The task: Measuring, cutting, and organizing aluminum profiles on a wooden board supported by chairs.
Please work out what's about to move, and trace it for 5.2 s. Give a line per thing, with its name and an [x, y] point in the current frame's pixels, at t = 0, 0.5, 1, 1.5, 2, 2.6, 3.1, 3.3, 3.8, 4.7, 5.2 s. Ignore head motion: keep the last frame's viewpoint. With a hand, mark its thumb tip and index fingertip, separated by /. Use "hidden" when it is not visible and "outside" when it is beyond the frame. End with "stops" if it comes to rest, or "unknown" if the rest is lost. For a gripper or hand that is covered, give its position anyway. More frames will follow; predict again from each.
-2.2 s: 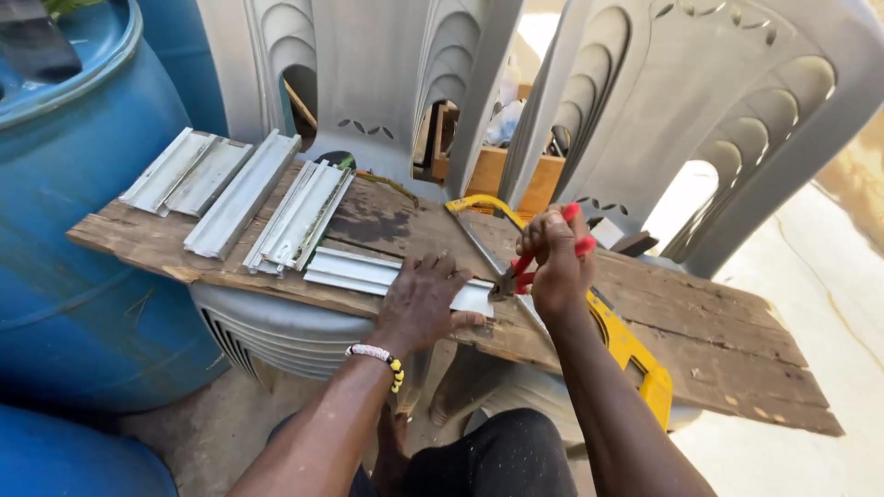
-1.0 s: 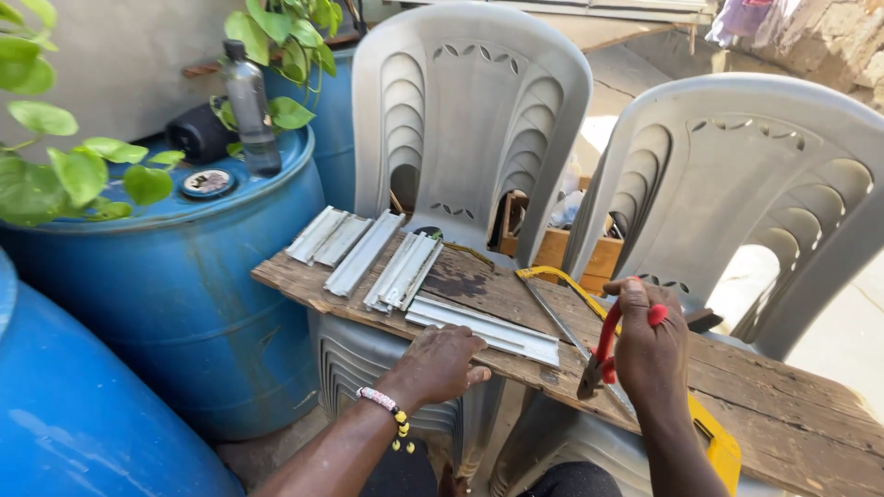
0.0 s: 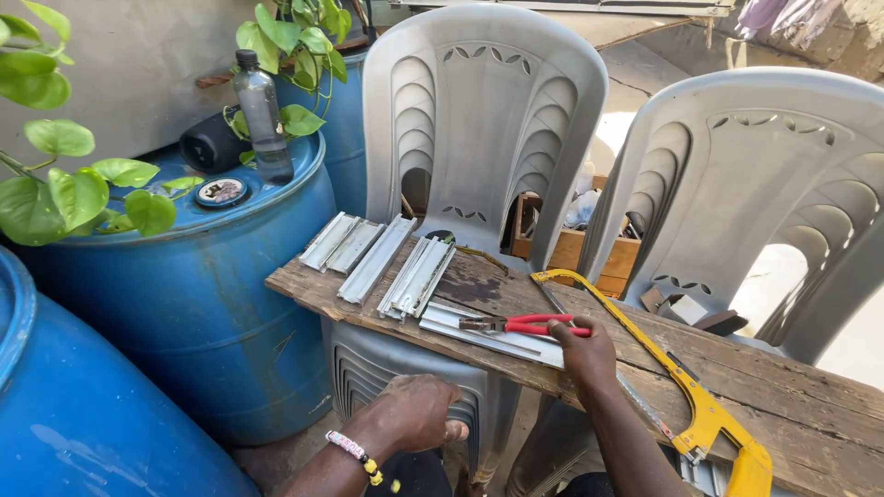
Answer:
red-handled pliers: [518, 324] [511, 328] [517, 346] [516, 342] [523, 335] stops
green and black tape measure: [441, 237] [442, 219] [444, 200] [446, 180] [507, 351] [501, 414] [487, 433] [494, 416] [500, 416] stops
left hand: [460, 431]/[451, 412] [447, 245]/[454, 239] [438, 255]/[428, 255] [458, 184]/[438, 172] [482, 330]/[503, 343] [476, 387]/[495, 379] [428, 364]/[451, 356] [452, 368]/[473, 361] [469, 370]/[479, 379] [473, 373]/[476, 378] [460, 373]/[461, 351]
right hand: [551, 325]/[567, 322] [502, 345]/[509, 330] [497, 372]/[501, 351] [496, 365]/[501, 342] [503, 381]/[526, 341] [482, 441]/[521, 379] [482, 459]/[490, 435] [483, 444]/[494, 415] [486, 437]/[501, 410] [492, 429]/[507, 404] [487, 431]/[503, 402]

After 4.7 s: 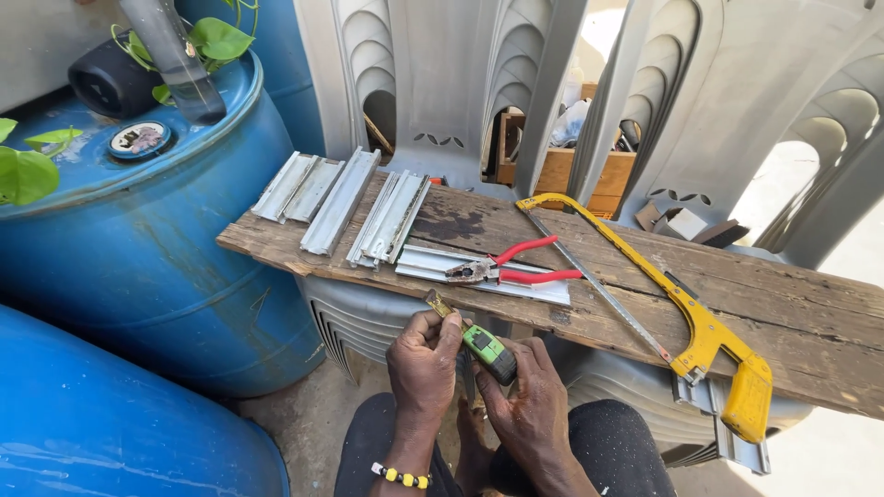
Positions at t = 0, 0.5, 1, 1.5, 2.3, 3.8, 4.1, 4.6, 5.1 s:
green and black tape measure: [489, 352] [483, 353] [478, 348] [484, 356] [483, 176] [472, 184] stops
yellow hacksaw: [663, 295] [663, 295] [663, 295] [663, 295] [663, 295] [657, 270] [745, 272] [731, 291] [731, 291]
left hand: [452, 316]/[457, 321] [438, 317]/[438, 292] [434, 318]/[465, 312] [449, 325]/[460, 317] [500, 324]/[490, 301] [515, 366]/[516, 351] [517, 362]/[519, 346] [512, 347]/[507, 324] [483, 297]/[461, 274]
right hand: [476, 371]/[491, 344] [471, 373]/[486, 343] [468, 375]/[484, 342] [468, 376]/[484, 350] [478, 179]/[498, 178] [722, 341]/[707, 329] [815, 301]/[805, 291] [750, 410]/[764, 402] [628, 328]/[642, 294]

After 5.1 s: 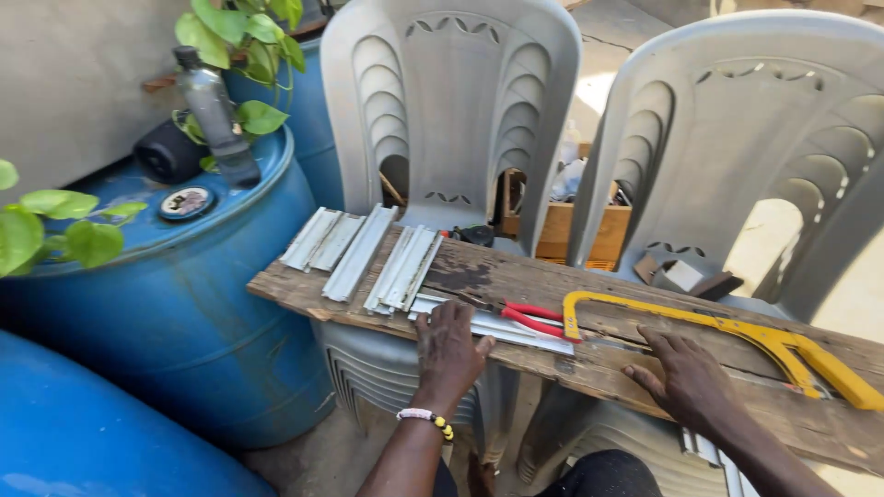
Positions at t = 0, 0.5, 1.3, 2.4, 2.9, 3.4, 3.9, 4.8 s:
short aluminum profile: [311, 239] [311, 239] [311, 239] [311, 239] [311, 231] [305, 209] [315, 232] [313, 231]
left hand: [491, 339]/[471, 316] [495, 339]/[478, 322] [439, 286]/[423, 269] [393, 260]/[373, 257] [329, 259]/[322, 266] [280, 224]/[276, 230] [319, 253]/[293, 232] [382, 244]/[357, 227]
right hand: [631, 371]/[644, 338] [622, 323]/[626, 317] [540, 318]/[546, 312] [536, 331]/[544, 324] [543, 334]/[552, 327] stops

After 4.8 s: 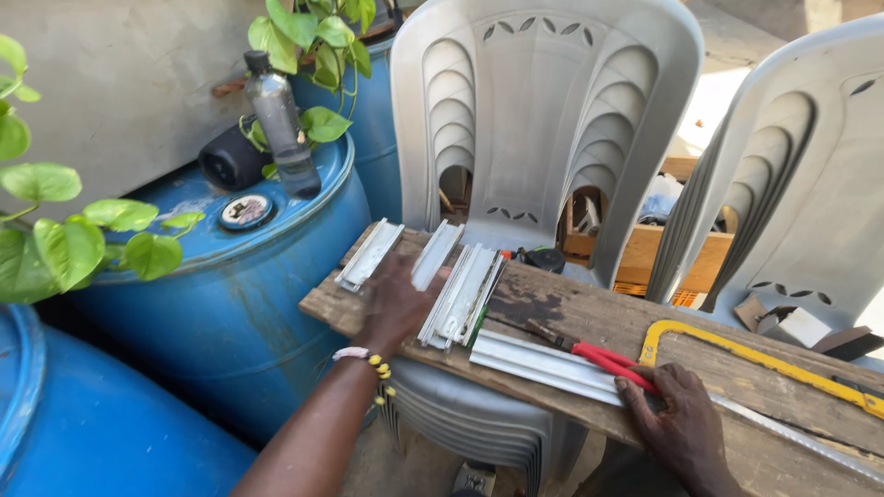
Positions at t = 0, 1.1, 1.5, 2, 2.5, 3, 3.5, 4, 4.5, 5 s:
red-handled pliers: [590, 353] [585, 357] [579, 357] [592, 356] [621, 345] [623, 357] stops
long aluminum profile: [547, 367] [547, 367] [547, 367] [547, 367] [547, 367] [561, 408] [417, 260] [415, 260] [405, 269] [405, 269]
medium grooved aluminum profile: [464, 293] [460, 277] [457, 282] [467, 288] [555, 302] [560, 312] [560, 312] [560, 312] [560, 312] [511, 259]
left hand: [445, 276]/[417, 253] [465, 307]/[426, 296] [453, 289]/[427, 287] [468, 323]/[429, 308] [555, 324]/[521, 312] [534, 431]/[537, 370] [424, 282]/[396, 272] [417, 291]/[400, 268] [516, 302]/[497, 297] [507, 288]/[498, 288]
right hand: [623, 386]/[633, 377] [614, 389]/[626, 378] [612, 388]/[624, 378] [626, 383]/[635, 369] [652, 373]/[663, 362] [646, 381]/[661, 377] stops

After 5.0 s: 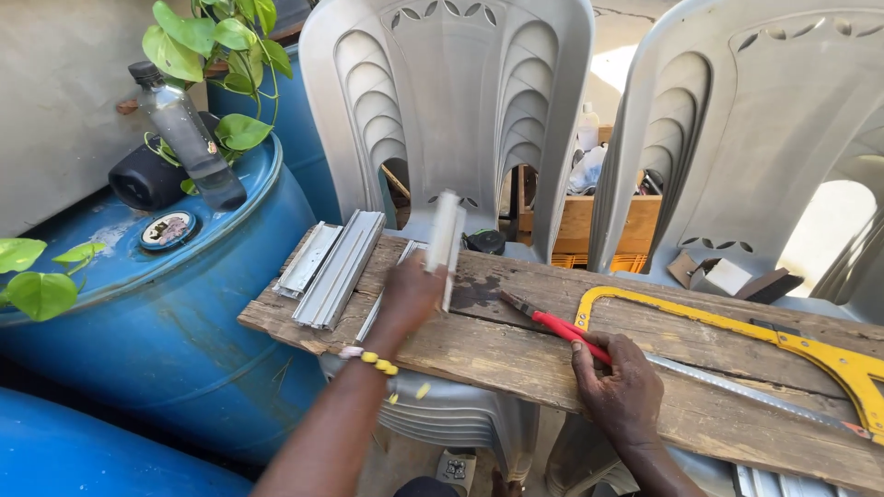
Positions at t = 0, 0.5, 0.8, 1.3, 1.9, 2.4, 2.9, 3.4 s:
red-handled pliers: [554, 323] [554, 328] [554, 326] [554, 324] [553, 325] [514, 309] [432, 293] [420, 296]
short aluminum profile: [307, 260] [307, 260] [307, 260] [307, 260] [307, 260] [310, 254] [304, 278] [304, 278]
medium grooved aluminum profile: [442, 246] [402, 287] [403, 275] [391, 272] [379, 272] [369, 281] [363, 295] [363, 295]
green-handled screwdriver: [418, 303] [418, 303] [418, 303] [418, 303] [418, 303] [418, 303] [410, 294] [398, 289]
left hand: [440, 275]/[434, 276] [380, 303]/[368, 292] [406, 305]/[394, 282] [406, 313]/[382, 286] [381, 299]/[357, 292] [341, 272]/[310, 270] [280, 291]/[274, 300] [291, 304]/[276, 302]
right hand: [580, 349]/[591, 343] [581, 351]/[593, 345] [582, 351]/[594, 345] [583, 352]/[594, 345] [579, 353]/[591, 347] [506, 352]/[516, 353] [406, 332]/[423, 324] [468, 340]/[472, 319]

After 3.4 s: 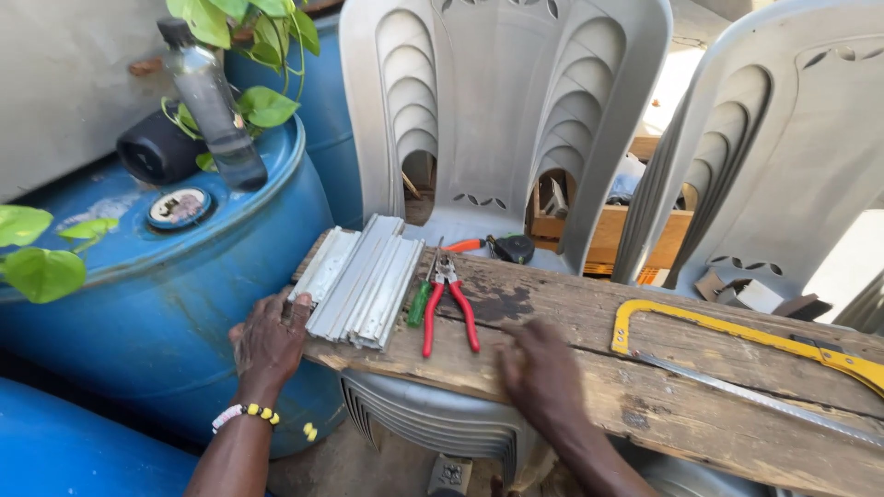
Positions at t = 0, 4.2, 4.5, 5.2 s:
orange-handled cutting pliers: [463, 246] [454, 242] [457, 241] [495, 237]
red-handled screwdriver: hidden [461, 223] [463, 213] [527, 194]
yellow and black screwdriver: hidden [481, 244] [483, 237] [540, 238]
right hand: [498, 348]/[500, 325] [480, 260]/[489, 240] [482, 252]/[491, 237] [533, 256]/[542, 240]

